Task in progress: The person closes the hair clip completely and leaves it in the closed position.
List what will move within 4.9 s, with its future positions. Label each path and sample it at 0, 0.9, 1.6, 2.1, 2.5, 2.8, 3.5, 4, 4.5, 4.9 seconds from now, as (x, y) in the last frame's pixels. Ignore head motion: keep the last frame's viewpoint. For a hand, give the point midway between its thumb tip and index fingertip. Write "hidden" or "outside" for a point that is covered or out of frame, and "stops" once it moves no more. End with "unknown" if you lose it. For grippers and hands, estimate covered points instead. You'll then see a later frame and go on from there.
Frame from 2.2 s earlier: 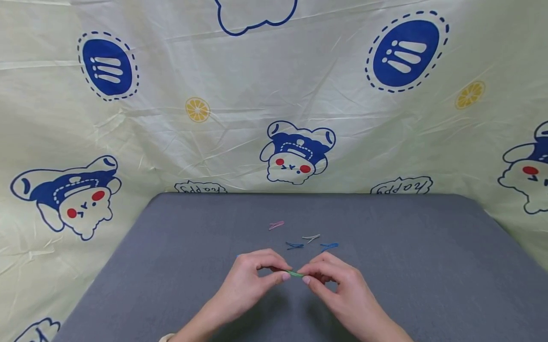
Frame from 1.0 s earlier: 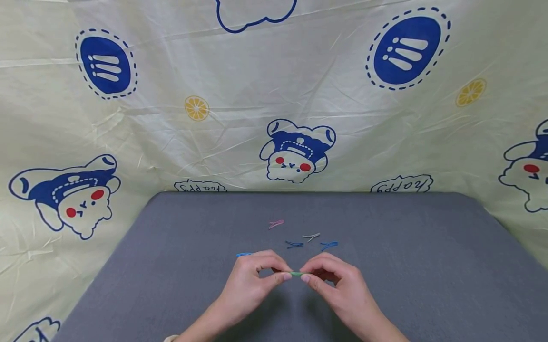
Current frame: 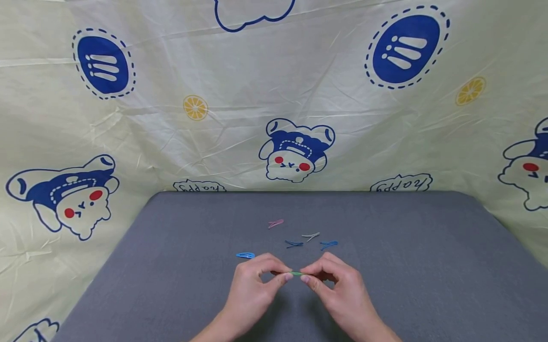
green snap hair clip: (296, 274) (295, 268) (286, 258) (279, 250) (275, 248) (273, 247) (276, 246) (274, 247) (276, 250) (276, 253)
left hand: (303, 273) (301, 268) (292, 257) (285, 250) (280, 247) (279, 246) (279, 247) (278, 248) (279, 251) (279, 254)
right hand: (309, 274) (308, 267) (299, 257) (293, 250) (289, 247) (287, 246) (287, 246) (286, 248) (288, 252) (288, 254)

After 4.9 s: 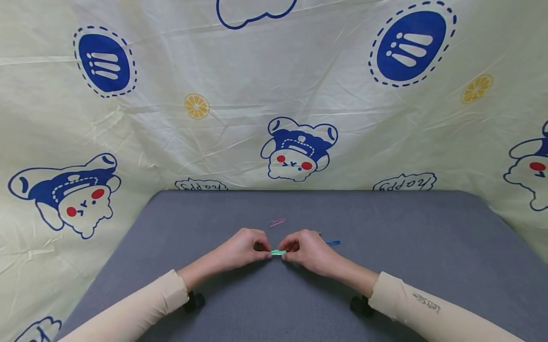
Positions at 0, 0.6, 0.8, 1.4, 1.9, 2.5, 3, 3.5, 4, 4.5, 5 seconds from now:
left hand: (281, 254) (282, 256) (282, 255) (282, 254) (282, 254) (279, 249) (276, 240) (276, 229) (273, 223) stops
right hand: (290, 253) (291, 255) (291, 255) (291, 254) (292, 255) (291, 254) (292, 244) (295, 230) (295, 220) (293, 216) (291, 218)

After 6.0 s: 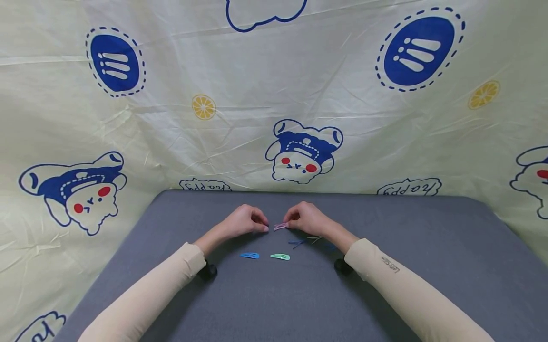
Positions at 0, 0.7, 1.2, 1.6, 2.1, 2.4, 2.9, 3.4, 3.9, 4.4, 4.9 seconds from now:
pink snap hair clip: (282, 225) (283, 226) (285, 228) (287, 228) (291, 229) (293, 232) (298, 238) (301, 247) (302, 259) (304, 272) (307, 278)
left hand: (277, 226) (277, 226) (277, 227) (278, 228) (281, 229) (285, 233) (287, 237) (292, 247) (295, 259) (297, 268) (299, 275)
right hand: (294, 223) (297, 224) (298, 226) (301, 227) (305, 229) (309, 233) (313, 238) (316, 248) (317, 260) (320, 273) (323, 277)

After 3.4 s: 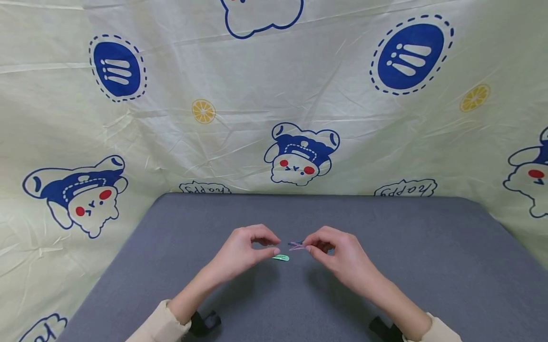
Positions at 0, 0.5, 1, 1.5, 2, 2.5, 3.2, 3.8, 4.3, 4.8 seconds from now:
pink snap hair clip: (299, 246) (300, 257) (303, 270) (305, 276) (306, 267) (300, 271) (297, 272) (299, 274) stops
left hand: (290, 247) (294, 258) (295, 267) (298, 274) (302, 270) (305, 271) (302, 273) (303, 276) (304, 279) (304, 280)
right hand: (314, 248) (315, 259) (318, 271) (321, 275) (322, 268) (316, 275) stops

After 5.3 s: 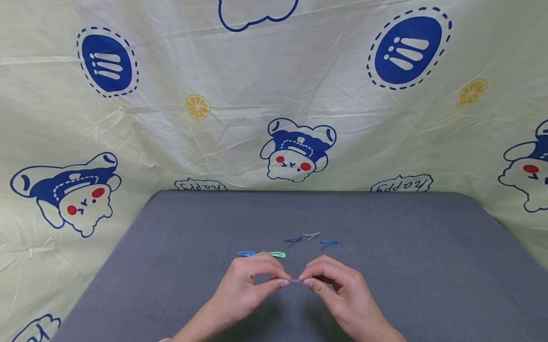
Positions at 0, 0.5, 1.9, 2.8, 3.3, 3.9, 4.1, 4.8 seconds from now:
pink snap hair clip: (295, 280) (293, 278) (296, 269) (305, 257) (309, 256) (308, 251) (308, 252) (309, 256)
left hand: (299, 280) (298, 278) (299, 266) (308, 255) (312, 256) (311, 251) (311, 250) (310, 255)
right hand: (311, 278) (310, 276) (311, 269) (320, 255) (324, 255) (322, 251) (322, 251) (324, 255)

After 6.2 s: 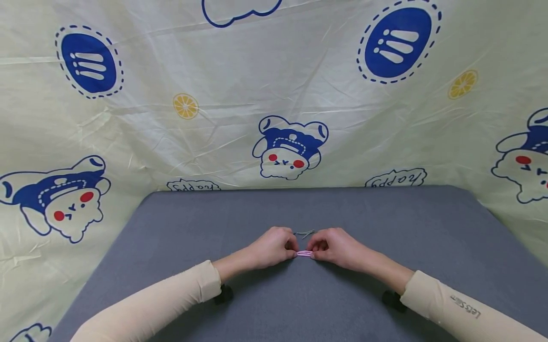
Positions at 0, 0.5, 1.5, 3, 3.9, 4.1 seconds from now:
left hand: (307, 252) (305, 250) (305, 229) (307, 232) (299, 221) (297, 220)
right hand: (319, 252) (319, 250) (320, 229) (321, 230) (321, 224) (319, 223)

